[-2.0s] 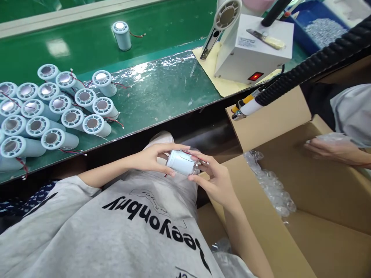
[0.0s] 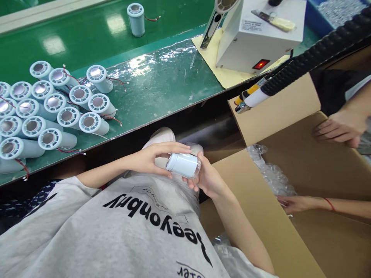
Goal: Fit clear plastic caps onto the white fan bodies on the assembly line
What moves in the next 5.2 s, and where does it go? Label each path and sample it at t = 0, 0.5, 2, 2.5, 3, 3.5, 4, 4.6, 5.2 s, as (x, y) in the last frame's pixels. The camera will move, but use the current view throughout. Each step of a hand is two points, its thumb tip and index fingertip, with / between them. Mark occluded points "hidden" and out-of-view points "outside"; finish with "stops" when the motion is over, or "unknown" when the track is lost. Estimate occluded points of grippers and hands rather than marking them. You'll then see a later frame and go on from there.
pale blue-white fan body with wires: (183, 164) (182, 159) (108, 18) (104, 21) stops
pale blue-white fan body with wires: (100, 79) (100, 79) (100, 79) (100, 79) (122, 95) (168, 152) (176, 155) (178, 160) (181, 161)
clear plastic cap: (196, 167) (195, 162) (112, 32) (109, 33) stops
clear plastic cap: hidden hidden hidden hidden (248, 157) (187, 147) (190, 157) (193, 164) (195, 164)
left hand: (174, 180)/(193, 154) (179, 173)/(188, 147) (119, 31)/(112, 22) (116, 116)/(109, 100) (128, 77)/(135, 93) (178, 152)/(178, 152) (177, 169)/(187, 145) (177, 176)/(194, 147) (175, 177)/(194, 150)
right hand: (193, 146)/(181, 165) (191, 169)/(192, 156) unknown

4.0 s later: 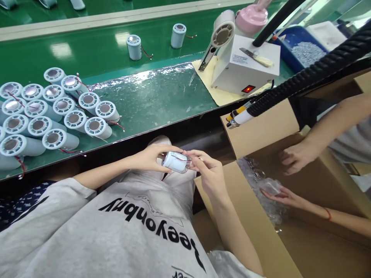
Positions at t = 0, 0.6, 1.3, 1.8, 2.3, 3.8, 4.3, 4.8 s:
pale blue-white fan body with wires: (175, 161) (177, 166) (179, 167) (180, 168) (180, 166) (112, 42) (117, 47) (117, 47)
pale blue-white fan body with wires: (108, 112) (108, 112) (108, 112) (108, 112) (108, 112) (108, 112) (108, 116) (122, 108)
clear plastic cap: (188, 164) (191, 170) (192, 170) (193, 172) (192, 169) (116, 52) (120, 57) (120, 57)
left hand: (174, 175)/(184, 154) (174, 182)/(191, 156) (173, 183)/(191, 158) (172, 184)/(191, 158) (174, 180)/(188, 156) (120, 54)/(112, 47) (119, 126)/(107, 112) (127, 109)/(126, 100)
right hand: (190, 158)/(187, 168) (182, 179)/(185, 162) (191, 167)/(187, 162) (194, 158)/(184, 167) (194, 174)/(181, 159) unknown

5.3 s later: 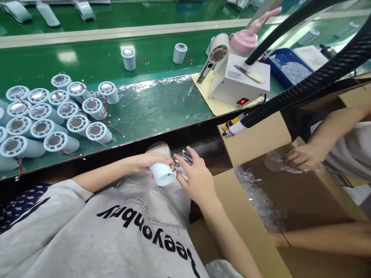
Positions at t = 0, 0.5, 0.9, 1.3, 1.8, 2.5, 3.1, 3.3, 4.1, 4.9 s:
pale blue-white fan body with wires: (162, 173) (161, 168) (163, 168) (168, 165) (174, 166) (174, 172) (175, 172) (183, 163) (211, 148) (209, 155)
clear plastic cap: (183, 164) (186, 160) (182, 165) (186, 168) (186, 171) (188, 178) (188, 176) (193, 170) (216, 156) (213, 162)
left hand: (173, 164)/(171, 168) (172, 159)/(175, 164) (172, 165)/(174, 167) (172, 181)/(178, 160) (173, 178)/(182, 157) (169, 186)/(186, 164) (169, 186)/(186, 163) (178, 174)/(190, 150) (206, 154)/(211, 145) (199, 167)/(217, 142)
right hand: (179, 170)/(174, 158) (184, 163)/(174, 154) (178, 169)/(176, 172) (177, 172)/(179, 178) (180, 175)/(181, 171) (179, 185)/(182, 168) (186, 175)/(183, 166) (193, 164)/(189, 160) (224, 148)/(215, 148) (222, 154)/(209, 151)

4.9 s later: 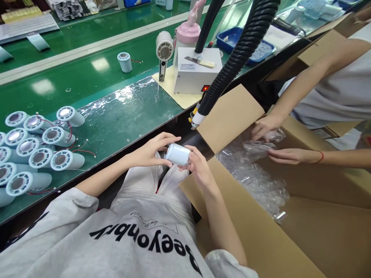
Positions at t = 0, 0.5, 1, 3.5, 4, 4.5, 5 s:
pale blue-white fan body with wires: (177, 154) (172, 166) (169, 174) (63, 82) stops
pale blue-white fan body with wires: (70, 117) (70, 117) (70, 117) (72, 121) (96, 118) (104, 151) (145, 172)
pale blue-white fan body with wires: (58, 137) (58, 137) (58, 137) (58, 137) (95, 141) (89, 138) (89, 138)
clear plastic cap: (187, 159) (183, 170) (181, 176) (68, 89) stops
clear plastic cap: hidden hidden hidden hidden (164, 177) (153, 176) (165, 173)
left hand: (173, 168)/(183, 139) (167, 183)/(181, 152) (166, 188)/(180, 160) (75, 127)/(86, 120) (104, 118)/(101, 112) (103, 131)/(111, 149) (153, 177)/(156, 164)
right hand: (190, 150)/(183, 148) (187, 157)/(180, 163) (186, 160)/(174, 182) unknown

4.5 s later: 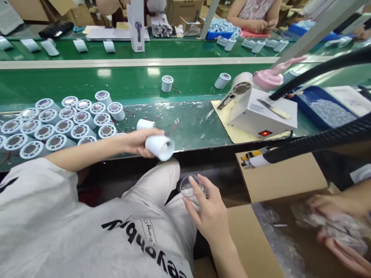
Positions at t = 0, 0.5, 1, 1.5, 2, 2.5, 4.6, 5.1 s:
pale blue-white fan body with wires: (159, 147) (189, 183) (191, 187) (192, 194) (193, 196) (191, 196) hidden (178, 85)
clear plastic cap: (192, 191) (204, 193) (204, 194) (205, 202) (206, 202) (204, 203) hidden (180, 93)
left hand: (164, 129)/(159, 146) (191, 191)/(193, 180) (185, 200)/(197, 180) (183, 208)/(203, 187) (182, 210)/(203, 188) (179, 210)/(201, 189) unknown
right hand: (189, 194)/(188, 176) (190, 192)/(191, 197) (197, 196)/(196, 194) (193, 208)/(197, 193) (200, 207)/(199, 191) (205, 196)/(195, 193) (272, 198)/(269, 200) unknown

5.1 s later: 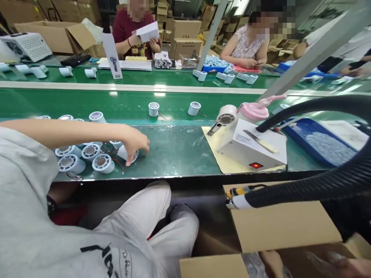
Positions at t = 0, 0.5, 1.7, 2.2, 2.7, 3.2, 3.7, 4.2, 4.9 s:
pale blue-white fan body with wires: (128, 153) (131, 152) (148, 225) (155, 231) (154, 236) (153, 241) (154, 242) (155, 245) (156, 242)
clear plastic cap: hidden outside (171, 232) (170, 240) (170, 248) (171, 249) (171, 251) (170, 254) (172, 250)
left hand: (130, 158)/(146, 152) (127, 154)/(132, 152) (157, 229)/(163, 223) (151, 246)/(173, 219) (146, 253)/(174, 225) (143, 258)/(173, 231) (143, 258)/(173, 233) (143, 257)/(172, 237) (144, 257)/(175, 225)

